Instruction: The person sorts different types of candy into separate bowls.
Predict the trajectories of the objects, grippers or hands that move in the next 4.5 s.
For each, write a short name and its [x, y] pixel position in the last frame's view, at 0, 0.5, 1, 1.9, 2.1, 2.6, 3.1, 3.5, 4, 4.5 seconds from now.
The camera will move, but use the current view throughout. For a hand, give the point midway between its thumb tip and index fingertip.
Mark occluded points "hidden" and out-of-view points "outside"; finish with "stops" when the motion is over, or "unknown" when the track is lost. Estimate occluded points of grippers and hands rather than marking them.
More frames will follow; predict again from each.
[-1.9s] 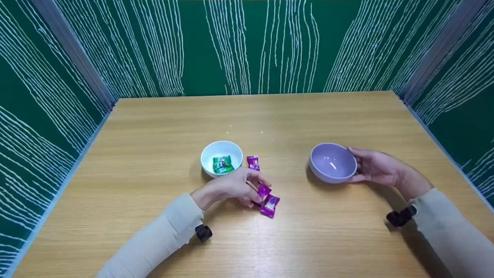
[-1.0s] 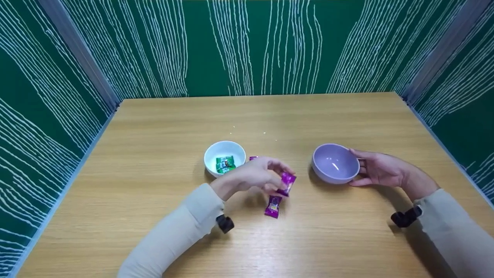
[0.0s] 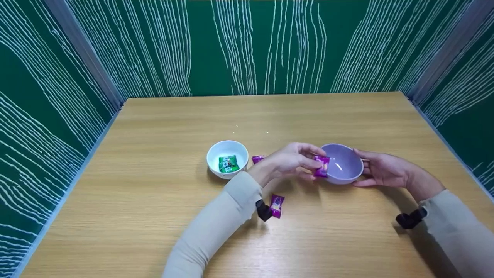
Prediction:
purple wrapped candy: [321, 166] [339, 158] [339, 157] [334, 170] stops
purple wrapped candy: [258, 161] [258, 161] [258, 161] [258, 161] [258, 161] [258, 161] [258, 161] [258, 161] [263, 170] [271, 175]
left hand: [333, 158] [349, 152] [351, 150] [354, 151] [351, 149] [317, 145] [288, 145] [289, 146] [283, 163] [289, 169]

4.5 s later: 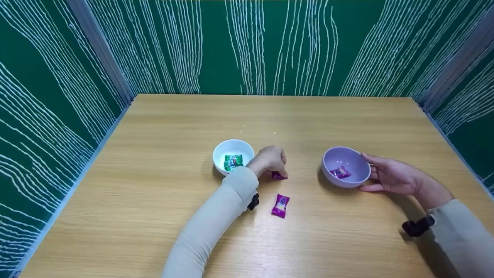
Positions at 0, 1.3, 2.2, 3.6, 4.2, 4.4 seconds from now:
purple wrapped candy: [278, 175] [287, 179] [315, 170] [353, 160] [350, 158] [341, 169]
left hand: [295, 170] [310, 173] [332, 169] [361, 161] stops

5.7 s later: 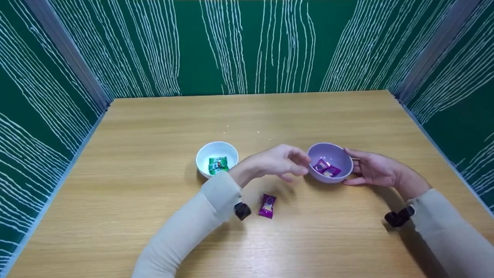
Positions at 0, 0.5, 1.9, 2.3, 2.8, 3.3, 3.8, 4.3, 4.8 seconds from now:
purple wrapped candy: [267, 206] [267, 206] [267, 202] [266, 198] [280, 196] [296, 185] [309, 171] [316, 162] [327, 155]
left hand: [319, 166] [289, 185] [283, 200] [283, 197] [295, 194] [310, 182] [323, 166] [329, 157] [339, 149]

